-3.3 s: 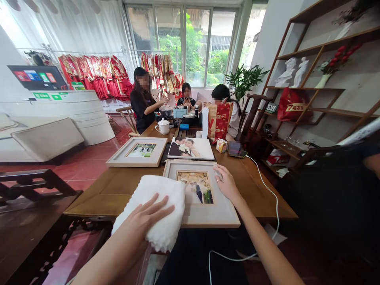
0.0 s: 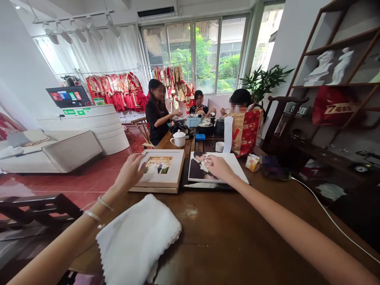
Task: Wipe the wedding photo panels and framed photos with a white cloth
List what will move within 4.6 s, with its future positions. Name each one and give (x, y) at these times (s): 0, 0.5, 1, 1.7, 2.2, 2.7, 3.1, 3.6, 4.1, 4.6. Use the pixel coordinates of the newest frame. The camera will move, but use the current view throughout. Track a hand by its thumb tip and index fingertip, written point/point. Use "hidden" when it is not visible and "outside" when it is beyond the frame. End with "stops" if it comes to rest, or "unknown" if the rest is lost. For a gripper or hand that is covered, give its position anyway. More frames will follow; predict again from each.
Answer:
white wedding couple photo panel: (216, 168) (216, 166) (215, 166) (237, 217) (236, 229) (235, 230) (239, 231) (239, 229) stops
left hand: (146, 163)/(148, 157) (196, 168)/(194, 167) (196, 164)/(192, 163) (196, 213)/(192, 205) (206, 237)/(195, 224) (205, 237)/(195, 225) (205, 236)/(198, 225) (208, 236)/(195, 221) (226, 253)/(199, 222) (221, 247)/(196, 220)
right hand: (206, 163)/(207, 163) (245, 174)/(240, 174) unknown

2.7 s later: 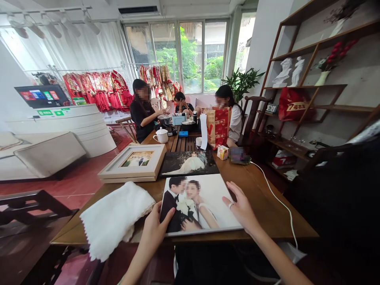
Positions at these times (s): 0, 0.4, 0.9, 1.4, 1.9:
left hand: (173, 209)/(168, 204) (173, 208)/(170, 203) (175, 207)/(168, 201) (188, 217)/(171, 201) (185, 214)/(169, 199)
right hand: (224, 196)/(225, 183) (220, 190)/(219, 182) stops

